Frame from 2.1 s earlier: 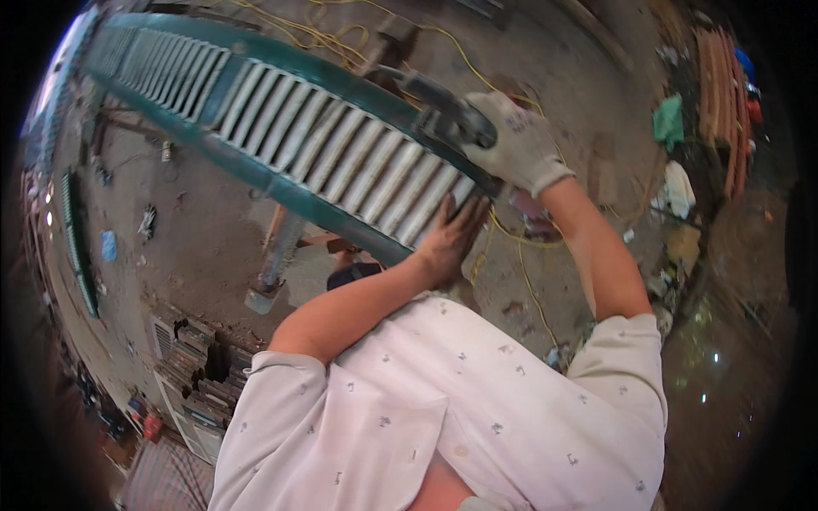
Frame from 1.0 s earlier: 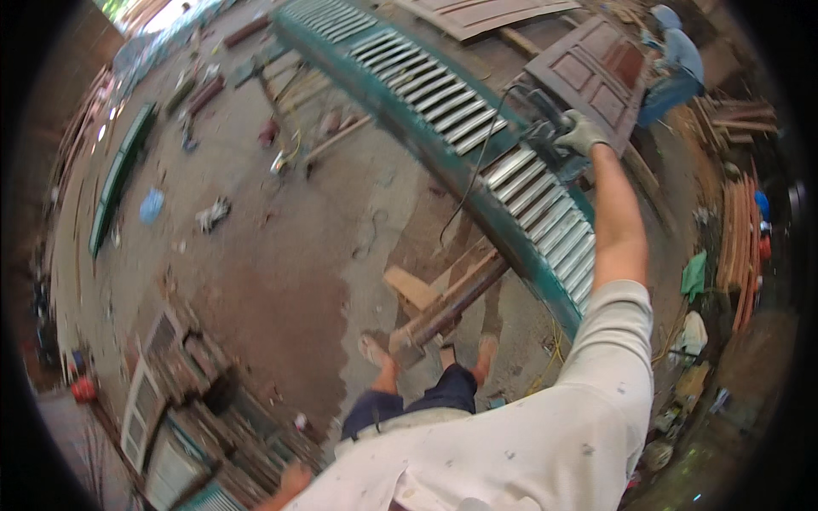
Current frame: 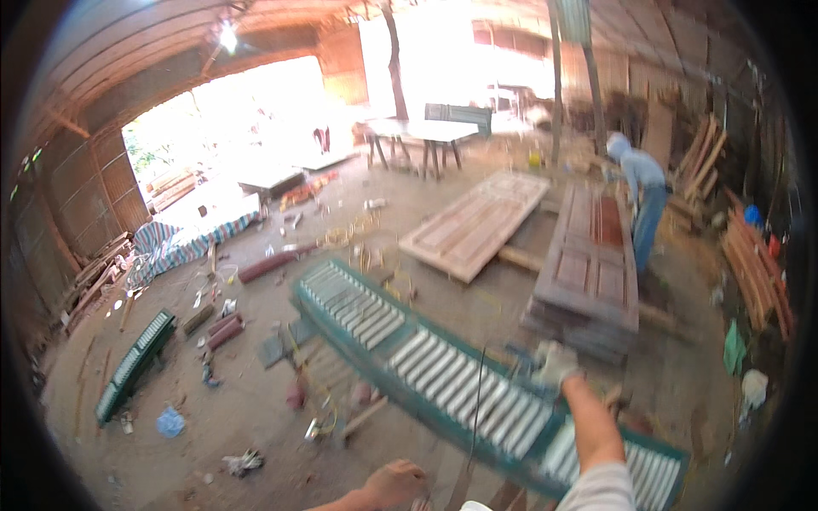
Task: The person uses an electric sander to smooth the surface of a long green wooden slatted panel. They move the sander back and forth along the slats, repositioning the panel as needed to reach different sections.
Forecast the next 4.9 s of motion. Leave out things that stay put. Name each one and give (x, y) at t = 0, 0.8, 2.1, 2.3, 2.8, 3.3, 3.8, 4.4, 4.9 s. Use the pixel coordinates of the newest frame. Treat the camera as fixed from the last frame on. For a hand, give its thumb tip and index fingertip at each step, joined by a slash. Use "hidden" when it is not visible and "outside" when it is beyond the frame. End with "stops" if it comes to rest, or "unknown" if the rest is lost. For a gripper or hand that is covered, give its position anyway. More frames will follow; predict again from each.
gray electric sander: (532, 368) (446, 332) (547, 374) (529, 365) (517, 359) (453, 325) (500, 354) (537, 373) (502, 347)
left hand: (417, 488)/(422, 483) (446, 335)/(455, 331) (528, 370)/(524, 372) (512, 362)/(509, 364) (497, 355)/(500, 358) (445, 329)/(453, 319) (488, 354)/(488, 351) (517, 376)/(513, 369) (487, 353)/(485, 349)
right hand: (530, 374)/(542, 362) (476, 350)/(484, 343) (545, 380)/(554, 359) (527, 369)/(535, 348) (510, 364)/(524, 345) (454, 330)/(467, 318) (500, 355)/(512, 344) (544, 380)/(552, 365) (508, 342)/(519, 344)

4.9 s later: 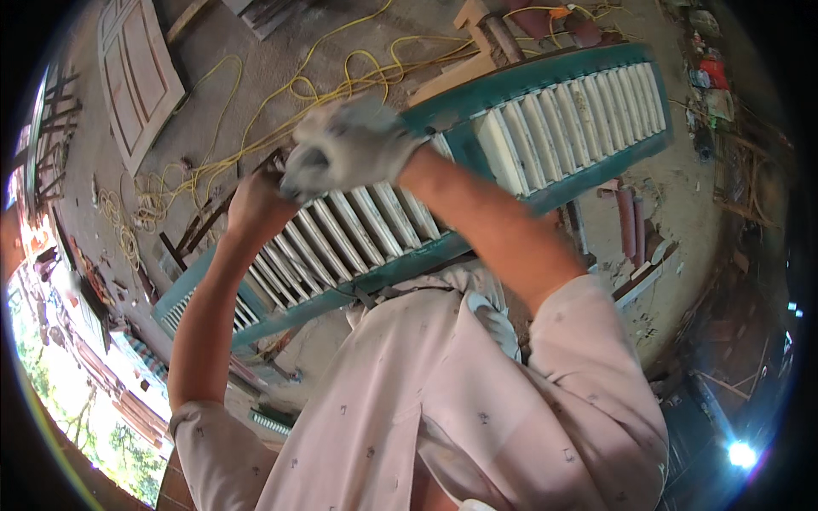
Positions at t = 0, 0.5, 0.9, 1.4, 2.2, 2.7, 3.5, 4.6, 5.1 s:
gray electric sander: (298, 174) (419, 94) (284, 166) (394, 104) (289, 165) (444, 79) (302, 160) (374, 129) (226, 222)
left hand: (299, 195)/(289, 186) (383, 118)/(373, 117) (287, 186)/(276, 178) (369, 124)/(348, 126) (298, 183)/(277, 182) (414, 96)/(390, 95) (303, 180)/(287, 176) (350, 147)/(336, 140) (234, 237)/(229, 225)
right hand: (296, 186)/(308, 150) (427, 73)/(442, 66) (279, 161)/(305, 135) (399, 88)/(421, 75) (290, 161)/(310, 140) (461, 45)/(473, 44) (304, 153)/(323, 135) (389, 96)/(400, 91) (226, 213)/(236, 199)

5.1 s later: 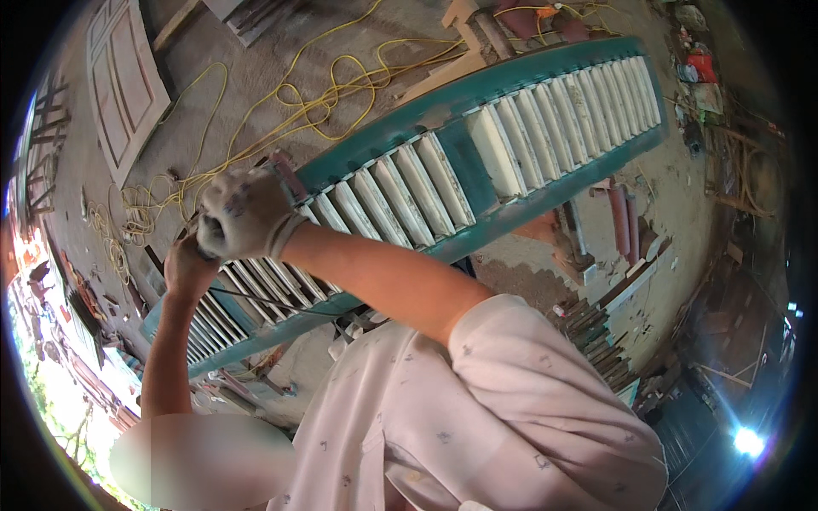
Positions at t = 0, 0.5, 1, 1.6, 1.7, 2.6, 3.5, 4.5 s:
gray electric sander: (208, 234) (218, 247) (258, 203) (188, 260) (184, 257) (187, 261) (210, 245) (232, 221)
left hand: (217, 249)/(212, 237) (224, 256)/(217, 239) (243, 225)/(243, 211) (189, 279)/(184, 269) (183, 274)/(177, 264) (184, 278)/(179, 268) (201, 262)/(196, 253) (223, 242)/(217, 234)
right hand: (206, 224)/(217, 208) (226, 262)/(226, 228) (271, 221)/(248, 178) (187, 278)/(174, 252) (185, 274)/(170, 245) (186, 282)/(172, 251) (212, 267)/(192, 236) (237, 246)/(212, 211)

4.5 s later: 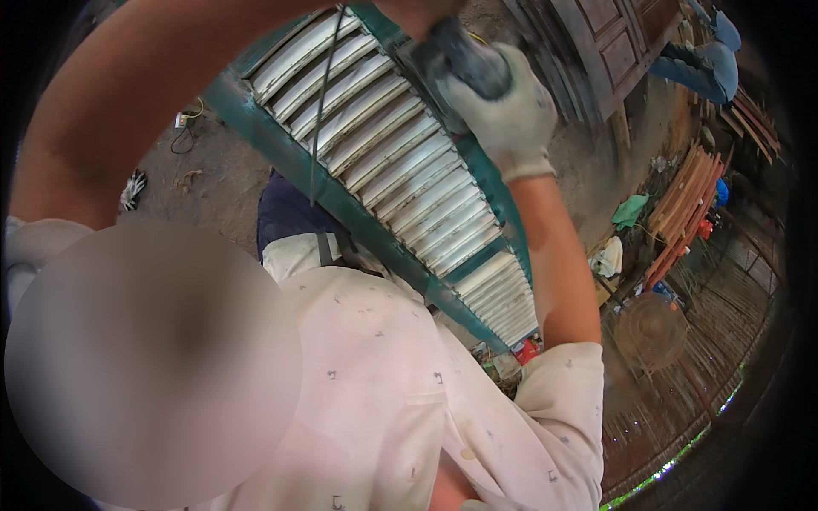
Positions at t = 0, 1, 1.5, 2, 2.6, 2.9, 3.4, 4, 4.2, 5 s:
gray electric sander: (460, 66) (522, 186) (468, 80) (535, 221) (501, 161) (447, 56) outside outside outside outside
left hand: (407, 27)/(412, 16) (497, 146)/(497, 142) (424, 38)/(429, 24) (515, 188)/(513, 184) (483, 121)/(479, 116) (414, 13)/(411, 8) outside outside outside outside
right hand: (449, 84)/(486, 52) (513, 202)/(541, 171) (468, 96)/(502, 73) (523, 235)/(553, 206) (503, 182)/(538, 153) (444, 75)/(484, 46) outside outside outside outside

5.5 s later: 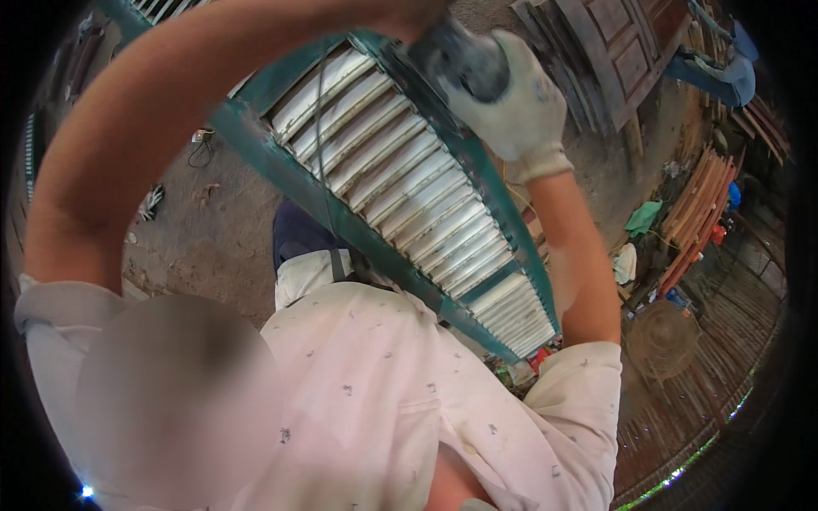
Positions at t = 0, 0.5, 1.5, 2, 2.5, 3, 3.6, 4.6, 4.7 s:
gray electric sander: (460, 64) (531, 209) (534, 202) (550, 266) (484, 131) (419, 25) (520, 272) (463, 333) (459, 324)
left hand: (403, 25)/(409, 12) (509, 173)/(505, 166) (510, 160)/(504, 157) (540, 238)/(534, 237) (450, 85)/(448, 81) (338, 58)/(342, 38) (394, 274)/(415, 256) (472, 138)/(461, 111) (482, 145)/(469, 124)
right hand: (451, 87)/(491, 39) (518, 221)/(550, 189) (526, 223)/(558, 184) (540, 275)/(567, 254) (480, 155)/(517, 115) (519, 87)/(580, 77) (505, 301)/(512, 291) (437, 348)/(452, 349) (432, 342)/(446, 343)

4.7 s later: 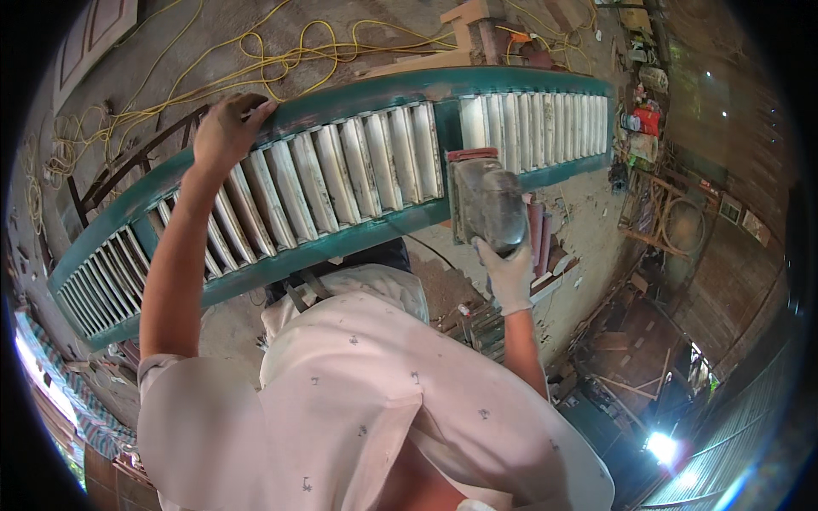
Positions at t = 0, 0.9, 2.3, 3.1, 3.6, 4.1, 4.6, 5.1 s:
gray electric sander: (487, 202) (474, 179) (473, 165) (477, 177) (485, 144) (476, 206) (501, 145) (493, 141)
left hand: (274, 104)/(261, 103) (265, 108)/(254, 112) (525, 206)/(514, 183) (529, 198)/(513, 188) (527, 115)/(503, 108) (542, 231)/(522, 213) (527, 117)/(514, 106) (519, 111)/(509, 100)
right hand: (480, 243)/(497, 228) (465, 212)/(481, 200) (451, 235)/(481, 202) (466, 217)/(508, 185) (452, 152)/(497, 125) (478, 259)/(504, 235) (476, 153)/(517, 121) (469, 148)/(511, 114)

